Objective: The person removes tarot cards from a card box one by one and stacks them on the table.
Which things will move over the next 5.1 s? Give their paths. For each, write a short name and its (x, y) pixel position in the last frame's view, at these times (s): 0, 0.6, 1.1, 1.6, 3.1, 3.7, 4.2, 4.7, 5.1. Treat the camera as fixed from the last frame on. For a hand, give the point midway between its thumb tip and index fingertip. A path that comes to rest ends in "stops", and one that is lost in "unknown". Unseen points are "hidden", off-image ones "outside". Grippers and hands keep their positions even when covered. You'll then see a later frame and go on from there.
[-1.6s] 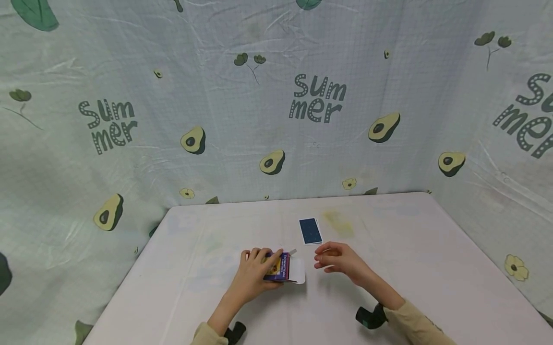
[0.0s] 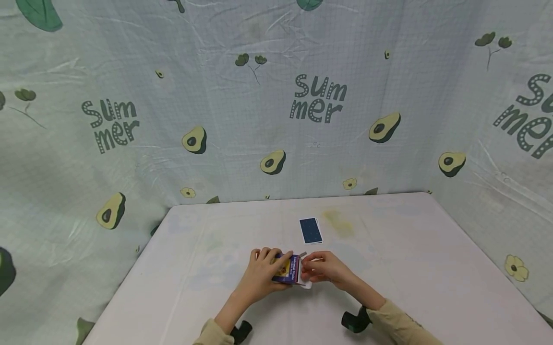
purple tarot card box: (289, 268) (288, 270) (288, 271) (288, 270) (282, 268) (279, 266) stops
blue-backed tarot card: hidden hidden hidden hidden (302, 271) (308, 269) (309, 269) (311, 266) (313, 261)
left hand: (289, 270) (289, 272) (289, 272) (287, 271) (284, 270) (281, 267) (278, 267) stops
right hand: (298, 263) (297, 265) (296, 264) (296, 264) (306, 260) (317, 258) (320, 258) (325, 256) (328, 252)

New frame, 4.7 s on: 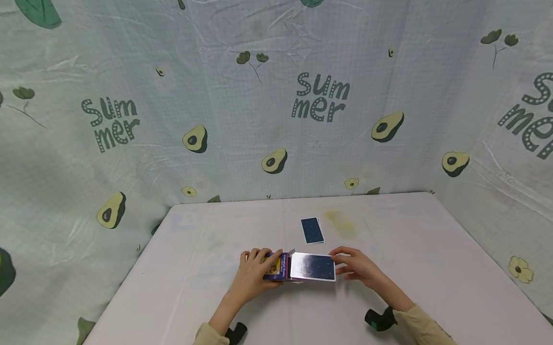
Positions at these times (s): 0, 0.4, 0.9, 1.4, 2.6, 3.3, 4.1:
blue-backed tarot card: (313, 266) (315, 261) (318, 252) (321, 240) (317, 229) (314, 229) (313, 230)
right hand: (327, 256) (330, 252) (334, 247) (334, 244) (325, 235) stops

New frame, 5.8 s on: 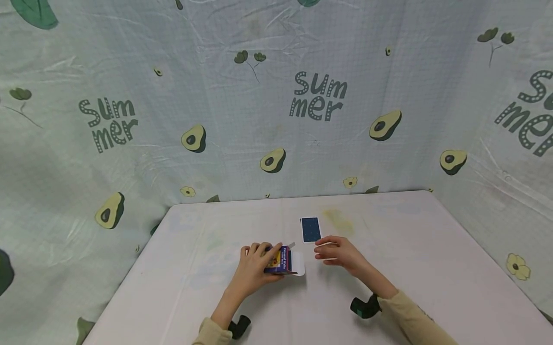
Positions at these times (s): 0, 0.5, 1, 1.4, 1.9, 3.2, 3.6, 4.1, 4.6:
right hand: (313, 246) (304, 252) (298, 258) (295, 260) (293, 263) (301, 258) (304, 256) (309, 256) (315, 253)

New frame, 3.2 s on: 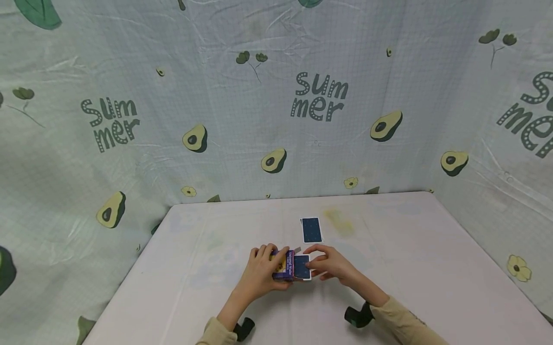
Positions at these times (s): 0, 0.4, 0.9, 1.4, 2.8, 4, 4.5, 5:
blue-backed tarot card: (302, 266) (303, 267) (306, 267) (308, 265) (314, 258) (319, 235) (320, 228) (320, 223)
right hand: (301, 258) (304, 257) (310, 256) (316, 253) (329, 246) (334, 235) (333, 233) (330, 230)

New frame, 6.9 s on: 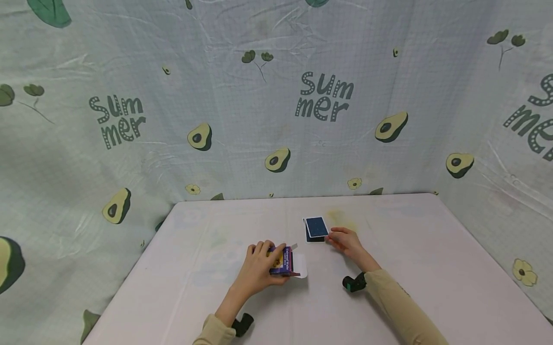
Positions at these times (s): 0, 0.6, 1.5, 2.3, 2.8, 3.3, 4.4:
right hand: (327, 232) (326, 236) (324, 239) (316, 247) (310, 252) (304, 258) (298, 261)

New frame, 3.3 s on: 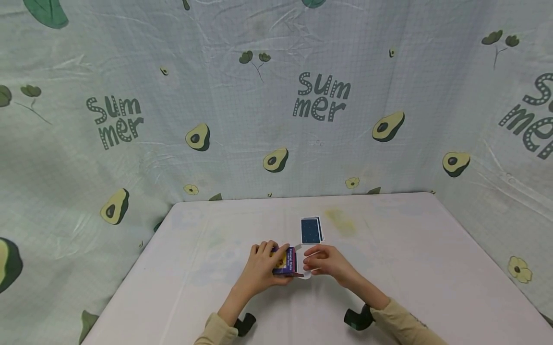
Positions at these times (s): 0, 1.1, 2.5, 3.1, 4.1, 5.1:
blue-backed tarot card: hidden hidden (303, 264) (306, 262) (310, 262) (315, 255)
right hand: (302, 257) (296, 260) (306, 257) (314, 254) (323, 253) (331, 247)

